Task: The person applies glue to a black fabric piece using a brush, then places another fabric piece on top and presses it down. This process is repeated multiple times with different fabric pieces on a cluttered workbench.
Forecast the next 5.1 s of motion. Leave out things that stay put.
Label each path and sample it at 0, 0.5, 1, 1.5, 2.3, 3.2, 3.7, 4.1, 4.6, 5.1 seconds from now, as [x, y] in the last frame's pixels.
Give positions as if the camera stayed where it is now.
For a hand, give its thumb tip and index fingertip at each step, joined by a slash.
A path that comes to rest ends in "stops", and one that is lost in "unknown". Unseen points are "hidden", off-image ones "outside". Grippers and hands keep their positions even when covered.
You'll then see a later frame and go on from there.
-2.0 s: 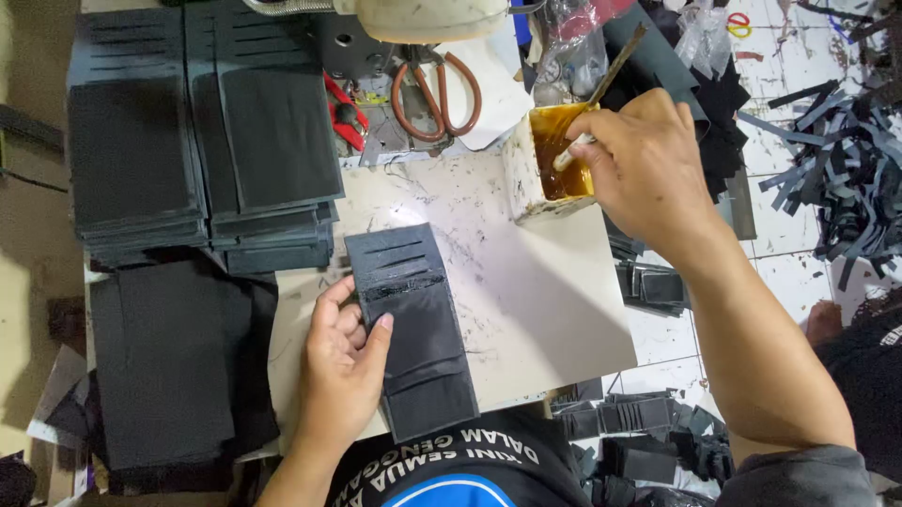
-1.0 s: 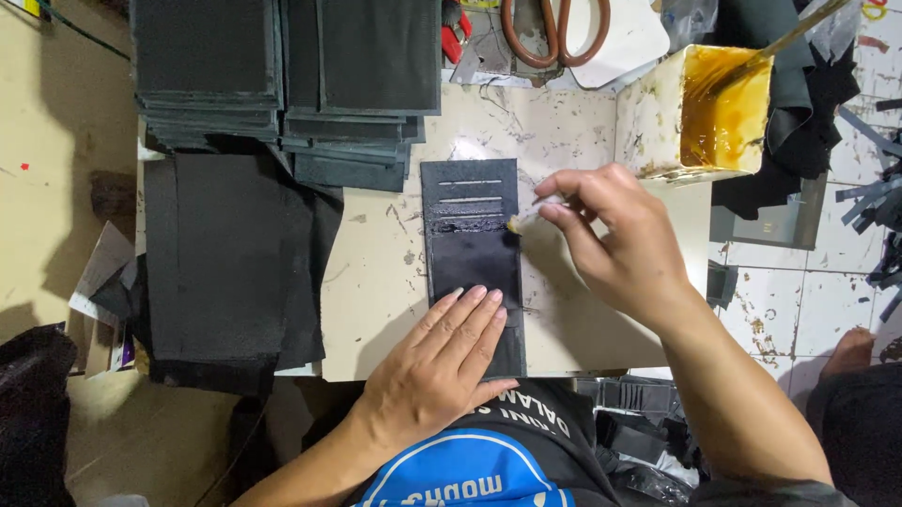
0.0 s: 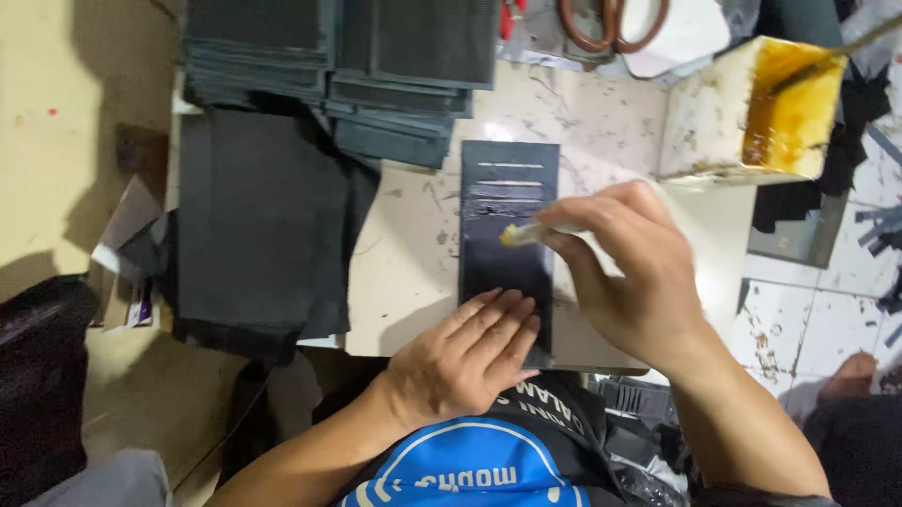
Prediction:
white glue applicator stick: [533, 231] [474, 248] [581, 203] [508, 205] [527, 199] [629, 71] [613, 93] stops
dark slotted wallet panel: [507, 256] [511, 232] [503, 252] [503, 254] [500, 254] [501, 257] [510, 253] stops
black fabric lining piece: [258, 215] [258, 215] [258, 215] [258, 215] [258, 215] [258, 215] [260, 238] [285, 275] [524, 409] [525, 287]
left hand: [536, 362]/[527, 316] [524, 348]/[532, 316] [530, 357]/[540, 321] [531, 353]/[535, 316] [530, 360]/[531, 316] [541, 378]/[540, 331] [302, 232]/[264, 188] [339, 284]/[339, 260] [505, 420]/[497, 413] [505, 266]/[479, 280]
right hand: [550, 242]/[543, 217] [477, 253]/[469, 242] [590, 206]/[585, 187] [528, 215]/[514, 197] [544, 211]/[529, 190] [611, 142]/[614, 84] [596, 168]/[598, 128] [449, 281]/[438, 249] [551, 411]/[540, 407] [559, 269]/[567, 273]

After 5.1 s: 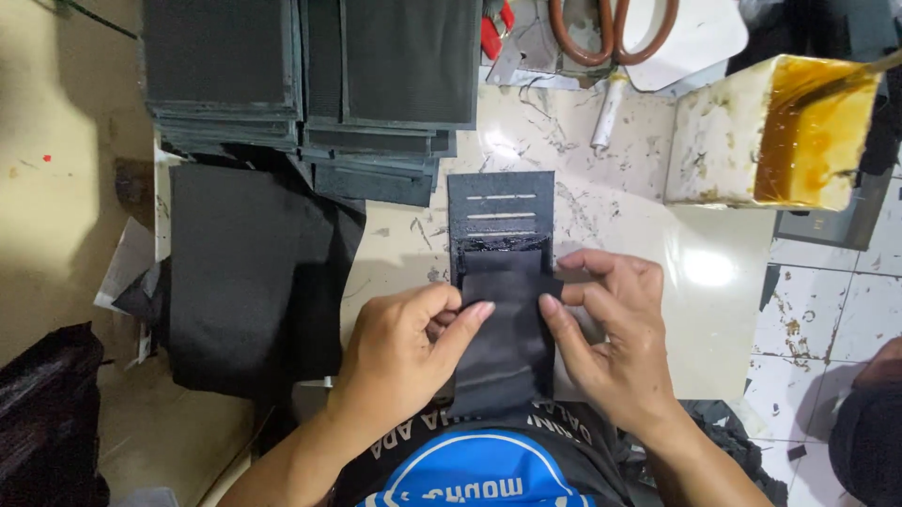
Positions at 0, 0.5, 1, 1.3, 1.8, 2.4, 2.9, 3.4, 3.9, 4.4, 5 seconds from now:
dark slotted wallet panel: [502, 268] [502, 268] [502, 268] [502, 268] [502, 268] [502, 268] [502, 268] [502, 268] [502, 268] [505, 278] [459, 293]
black fabric lining piece: [505, 335] [499, 320] [496, 313] [497, 311] [495, 316] [492, 335] [487, 353] [481, 362] [496, 367] [508, 350] [420, 329]
left hand: [483, 314]/[456, 330] [476, 283]/[443, 313] [473, 282]/[440, 308] [473, 281]/[442, 308] [483, 299]/[465, 253] [471, 304]/[458, 259] [430, 295]/[453, 257] [450, 300]/[452, 245] [470, 425]/[477, 379] [475, 322]/[416, 233] [507, 357]/[522, 328]
right hand: [544, 310]/[553, 314] [532, 274]/[545, 282] [527, 273]/[540, 254] [526, 272]/[529, 247] [530, 275]/[531, 250] [469, 246]/[512, 162] [491, 242]/[547, 173] [489, 258]/[545, 176] [456, 178]/[454, 111] [562, 224]/[584, 138] [565, 327]/[614, 227]

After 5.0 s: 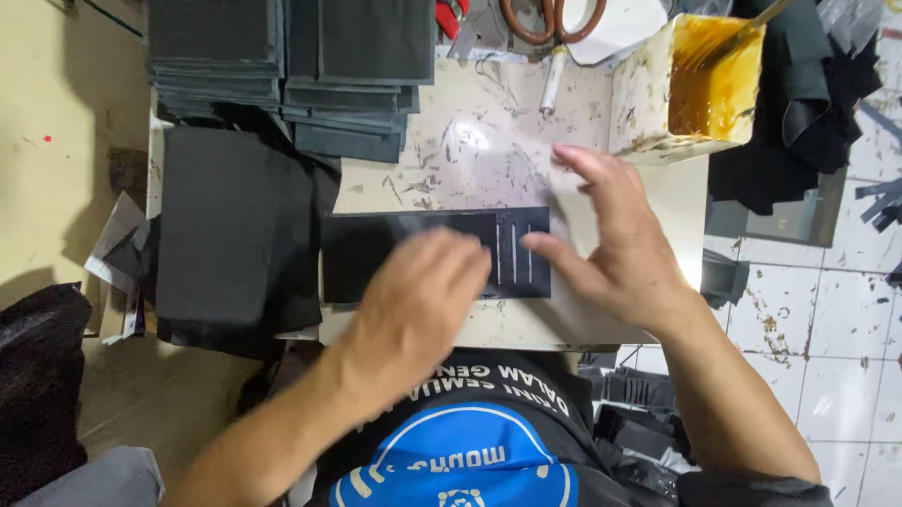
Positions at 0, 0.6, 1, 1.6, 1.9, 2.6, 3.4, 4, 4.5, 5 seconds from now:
white glue applicator stick: [552, 80] [550, 80] [549, 80] [710, 122] [710, 95] [720, 115] [510, 216] [507, 222] [502, 233] [508, 280]
dark slotted wallet panel: [440, 256] [433, 261] [439, 262] [430, 278] [432, 271] [416, 277] [437, 271] [433, 271] [434, 272] [437, 257]
black fabric lining piece: [402, 256] [400, 262] [408, 266] [415, 288] [429, 279] [395, 284] [401, 273] [402, 271] [401, 272] [404, 264]
left hand: [478, 279]/[490, 253] [475, 315]/[480, 279] [456, 264]/[445, 202] [427, 258]/[425, 235] [440, 247]/[446, 223] [481, 364]/[468, 297] [488, 351]/[468, 292] [489, 348]/[466, 288] [487, 356]/[465, 292] [454, 265]/[442, 207]
right hand: [525, 244]/[555, 148] [517, 139]/[519, 63] [555, 132]/[530, 90] [682, 98]/[674, 83] [737, 88]/[736, 70] [752, 95]/[751, 82] [517, 213]/[505, 200] [515, 223]/[510, 212] [515, 232]/[506, 225] [517, 287]/[506, 280]

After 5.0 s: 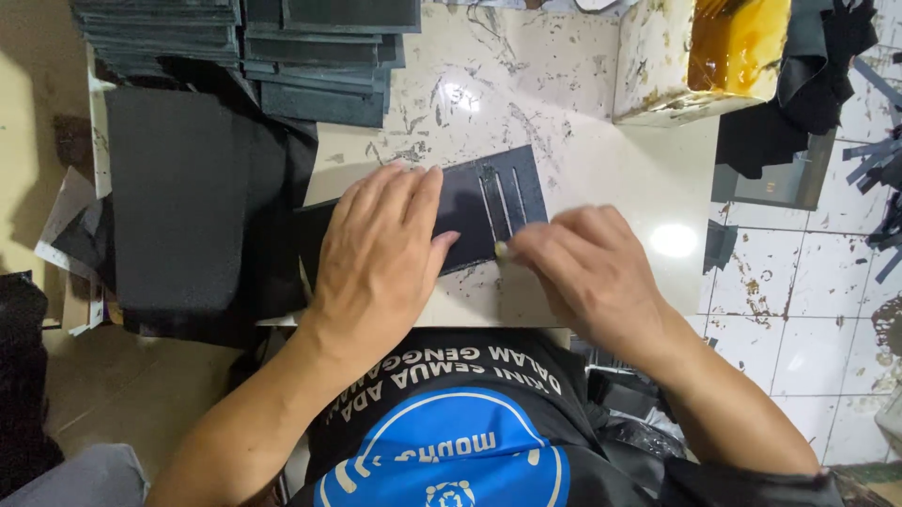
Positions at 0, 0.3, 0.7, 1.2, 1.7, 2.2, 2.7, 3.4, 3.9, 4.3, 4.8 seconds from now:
white glue applicator stick: [510, 249] [642, 196] [755, 39] [743, 123] [546, 159] [538, 245] [500, 184] [444, 231] [587, 46] [565, 20] [577, 29]
dark slotted wallet panel: [430, 224] [441, 234] [460, 246] [460, 243] [477, 234] [475, 231] [488, 227] [490, 214] [482, 228] stops
black fabric lining piece: [395, 234] [419, 255] [478, 281] [475, 277] [480, 261] [479, 259] [483, 254] [475, 248] [478, 253] [480, 250] [490, 227]
left hand: [451, 234]/[436, 167] [445, 226]/[436, 176] [453, 235]/[443, 195] [474, 300]/[462, 234] [497, 363]/[501, 285] [480, 352]/[497, 283] [489, 339]/[499, 320] [481, 335]/[493, 311] [488, 343]/[497, 327] [491, 330]/[500, 311] [482, 249]/[475, 241]
right hand: [521, 258]/[510, 250] [684, 198]/[676, 178] [768, 35]/[757, 33] [772, 108]/[764, 87] [561, 160]/[556, 142] [570, 249]/[544, 236] [525, 186]/[517, 162] [463, 233]/[454, 222] [608, 94]/[598, 64] [568, 99]/[558, 34] [546, 235]/[580, 194]

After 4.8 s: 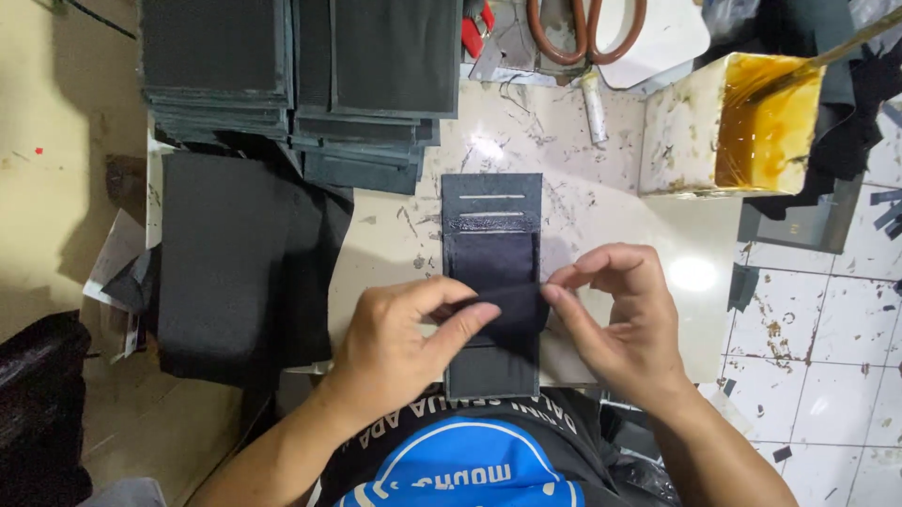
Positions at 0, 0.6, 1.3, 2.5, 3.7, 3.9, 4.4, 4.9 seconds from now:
dark slotted wallet panel: [490, 284] [490, 284] [490, 284] [490, 284] [487, 280] [484, 287] [481, 318] [500, 289]
black fabric lining piece: [496, 293] [491, 264] [488, 257] [482, 271] [485, 268] [483, 275] [469, 322] [501, 270]
left hand: [488, 318]/[482, 310] [461, 247]/[434, 271] [461, 243]/[437, 264] [446, 273]/[455, 229] [566, 403]/[547, 296] [561, 483]/[581, 437] [386, 323]/[375, 248] [482, 270]/[433, 198]
right hand: [551, 298]/[585, 264] [527, 233]/[547, 215] [527, 231]/[568, 180] [472, 225]/[510, 139] [523, 215]/[527, 135] [505, 216]/[502, 138] [455, 297]/[417, 175] [582, 158]/[563, 117]

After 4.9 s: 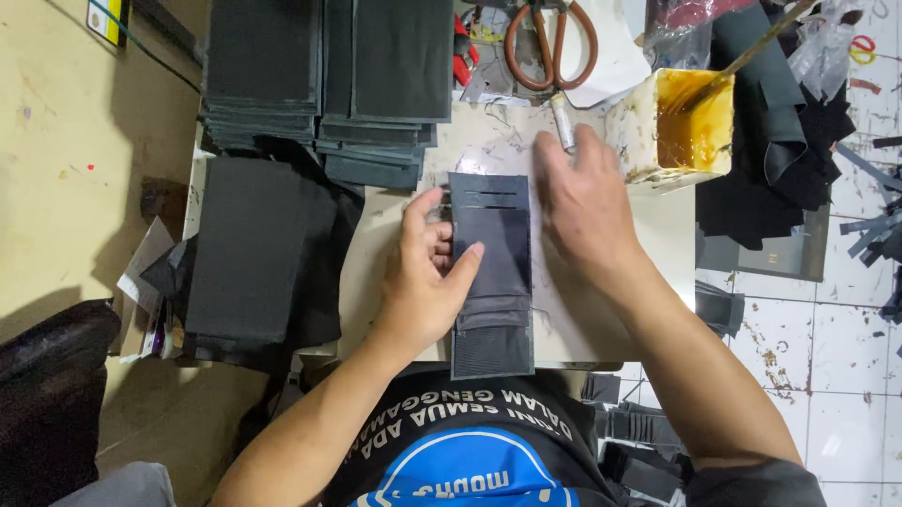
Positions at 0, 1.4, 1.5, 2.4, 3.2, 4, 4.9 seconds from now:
white glue applicator stick: [562, 121] [701, 139] [713, 149] [524, 233] [525, 285] [518, 277] [655, 228]
dark slotted wallet panel: [492, 276] [434, 290] [440, 285] [450, 282] [451, 282] [446, 280] [454, 302]
black fabric lining piece: [492, 253] [466, 275] [471, 270] [471, 269] [470, 270] [468, 269] [485, 289]
left hand: [476, 254]/[434, 193] [512, 384]/[487, 303] [512, 375]/[490, 301] [507, 358]/[487, 302] [503, 357]/[484, 306] [505, 355]/[484, 307] [473, 278]/[468, 271]
right hand: [555, 163]/[537, 131] [721, 124]/[720, 115] [735, 137]/[726, 125] [527, 238]/[521, 221] [538, 289]/[522, 273] [540, 294]/[518, 275] [687, 227]/[689, 215]

